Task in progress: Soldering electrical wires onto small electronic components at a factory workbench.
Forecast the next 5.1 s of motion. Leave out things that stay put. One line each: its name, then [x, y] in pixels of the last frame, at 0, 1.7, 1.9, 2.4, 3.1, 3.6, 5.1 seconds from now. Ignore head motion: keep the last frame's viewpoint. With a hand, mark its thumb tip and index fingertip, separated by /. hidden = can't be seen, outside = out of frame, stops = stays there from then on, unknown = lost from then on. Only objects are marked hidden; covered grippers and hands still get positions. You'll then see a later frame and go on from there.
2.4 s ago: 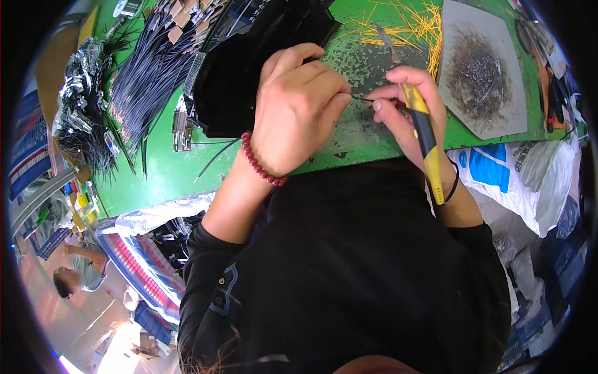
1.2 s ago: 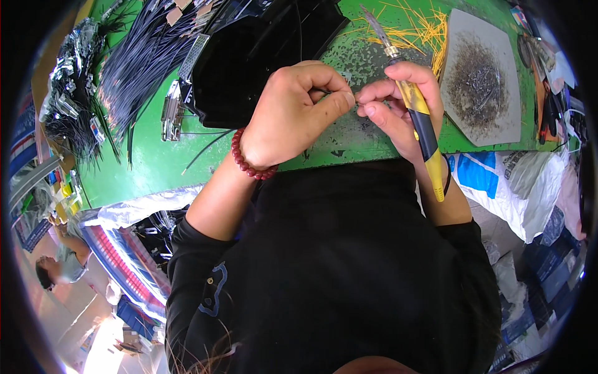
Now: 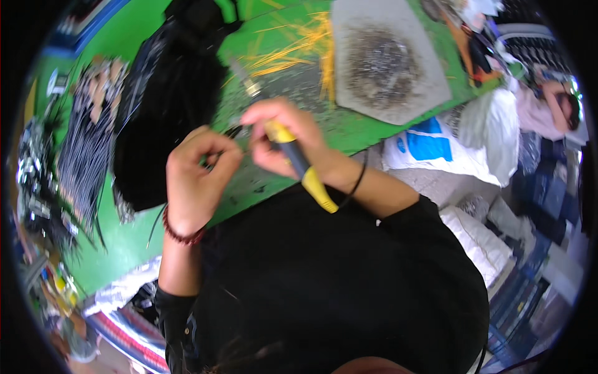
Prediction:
yellow and black soldering iron: [288, 148] [454, 138] [380, 138] [346, 134] [341, 144] [343, 144] [269, 127]
left hand: [236, 154]/[233, 155] [235, 145]/[232, 143] [240, 136]/[235, 139] [235, 135]/[232, 138] [238, 136]/[233, 138] [238, 134]/[234, 138] [220, 140]/[215, 137]
right hand: [252, 147]/[247, 122] [434, 117]/[435, 112] [357, 135]/[358, 121] [317, 135]/[321, 122] [308, 144]/[312, 132] [312, 144]/[314, 131] [245, 131]/[230, 125]

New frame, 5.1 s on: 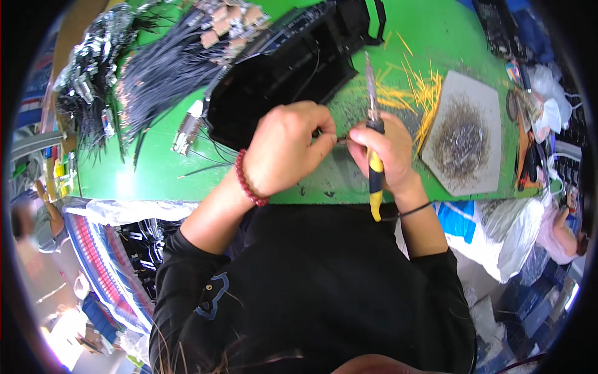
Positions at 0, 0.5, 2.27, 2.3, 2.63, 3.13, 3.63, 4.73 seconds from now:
yellow and black soldering iron: [375, 150] [381, 154] [452, 140] [452, 134] [469, 129] [437, 103] [416, 130] [389, 197]
black plastic toy car body: [285, 77] [285, 77] [375, 43] [376, 42] [383, 46] [266, 48] [163, 343] [221, 313]
small circuit board with wires: [349, 139] [324, 136] hidden hidden hidden hidden hidden hidden
left hand: [327, 137]/[324, 132] [300, 135]/[310, 98] [356, 56]/[325, 15] [353, 54]/[315, 7] [357, 39]/[342, 13] [196, 78]/[178, 60] [165, 352]/[159, 353] [199, 322]/[201, 331]
right hand: [348, 141]/[350, 132] [326, 143]/[353, 111] [435, 104]/[441, 83] [433, 101]/[441, 80] [454, 86]/[459, 68] [381, 67]/[382, 39] [364, 99]/[368, 66] [357, 174]/[367, 153]

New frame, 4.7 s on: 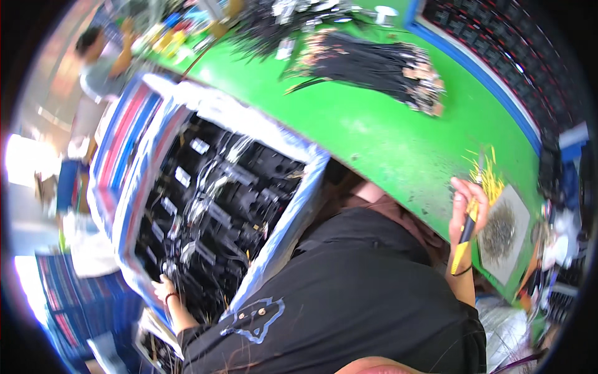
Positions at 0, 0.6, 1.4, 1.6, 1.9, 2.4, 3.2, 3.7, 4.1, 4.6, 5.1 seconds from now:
yellow and black soldering iron: [470, 217] [465, 216] [464, 202] [447, 198] [492, 236] [497, 288] [489, 290] [490, 252] [471, 226] [467, 225] [474, 231]
small circuit board with black cable: hidden hidden [452, 180] [440, 183] [453, 178] stops
short yellow wire: hidden hidden hidden hidden hidden hidden [446, 163] [428, 184] stops
left hand: [163, 270]/[155, 279] [423, 109]/[426, 103] [411, 159]/[421, 156] [386, 143]/[393, 139] [443, 172]/[447, 166] [469, 182]/[470, 180] [450, 163]/[453, 159] [430, 178]/[433, 174] stops
right hand: [459, 195]/[469, 185] [455, 197]/[462, 188] [449, 186]/[461, 174] [441, 189]/[449, 176] [487, 214]/[493, 207] [501, 274]/[503, 266] [486, 274]/[491, 273] [483, 240]/[488, 235] [462, 213]/[462, 211] [454, 212]/[459, 209] [466, 221]/[468, 218]

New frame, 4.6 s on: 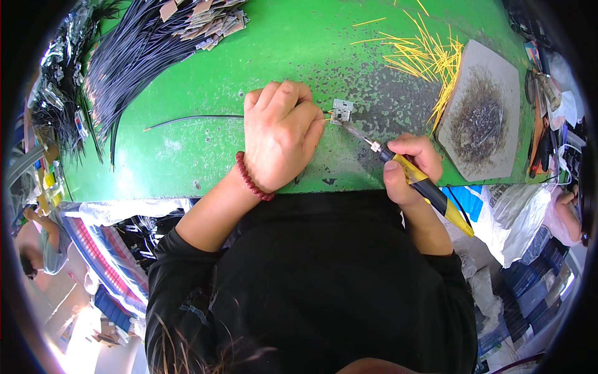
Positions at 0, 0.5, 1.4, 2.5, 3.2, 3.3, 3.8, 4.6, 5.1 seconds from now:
yellow and black soldering iron: [414, 177] [431, 184] [466, 185] [431, 176] [411, 156] [404, 156] [436, 153] [395, 140] [408, 138]
left hand: [316, 120]/[316, 117] [315, 121]/[315, 116] [396, 65]/[392, 63] [332, 116]/[332, 117] [320, 121]/[322, 111] [305, 122]/[306, 107] [317, 126]/[317, 119] [257, 113]/[254, 102] [93, 107]/[88, 110]
right hand: [382, 162]/[392, 146] [408, 176]/[416, 154] [459, 168]/[463, 157] [405, 160]/[412, 147] [384, 133]/[390, 110] [376, 124]/[376, 111] [426, 144]/[411, 99] [366, 120]/[366, 98] [383, 112]/[389, 85]

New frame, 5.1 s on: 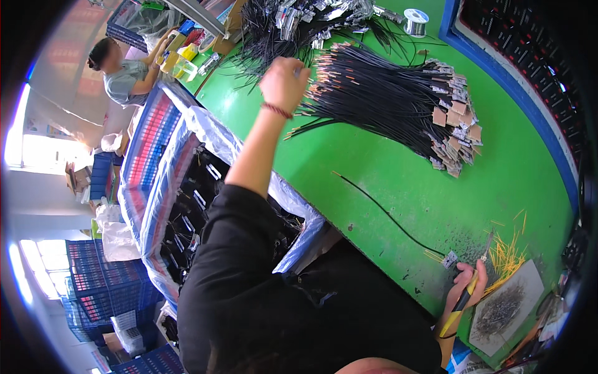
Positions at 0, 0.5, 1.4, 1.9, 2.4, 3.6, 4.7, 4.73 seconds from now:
yellow and black soldering iron: [466, 293] [472, 293] [530, 327] [503, 283] [465, 282] [461, 296] stops
chrome light piece with black wires: hidden [277, 22] [558, 236] [496, 117] [402, 162] [387, 160] stops
left hand: [314, 78]/[307, 74] [273, 35]/[278, 28] [553, 242]/[551, 228] [498, 136]/[502, 136] [403, 173]/[419, 154] [446, 265]/[447, 261] stops
right hand: [466, 271]/[479, 258] [475, 272]/[487, 259] [540, 291]/[555, 297] [502, 268]/[511, 264] [464, 262]/[472, 257] [455, 270]/[473, 265] [457, 273]/[471, 270] [458, 274]/[471, 270]

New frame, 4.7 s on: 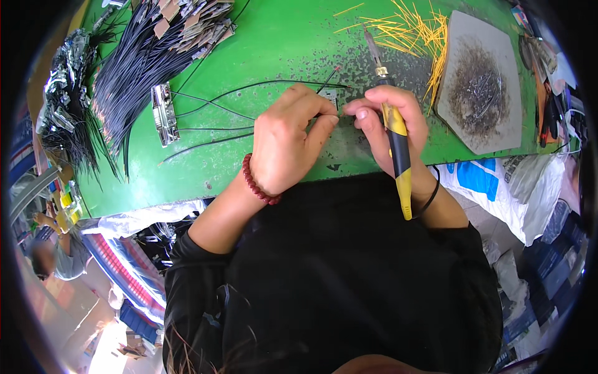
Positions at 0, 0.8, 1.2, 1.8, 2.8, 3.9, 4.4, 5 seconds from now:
yellow and black soldering iron: [395, 134] [400, 137] [394, 133] [398, 136] [505, 185] [438, 135] stops
left hand: [332, 120]/[328, 115] [327, 117]/[326, 114] [331, 122]/[328, 119] [333, 119]/[328, 116] [313, 110]/[313, 107] [330, 104]/[327, 105] stops
right hand: [358, 110]/[368, 91] [361, 113]/[369, 94] [349, 115]/[359, 89] [357, 115]/[367, 92] [497, 161]/[501, 153] [413, 123]/[415, 112] [406, 126]/[410, 115] [407, 124]/[411, 112]

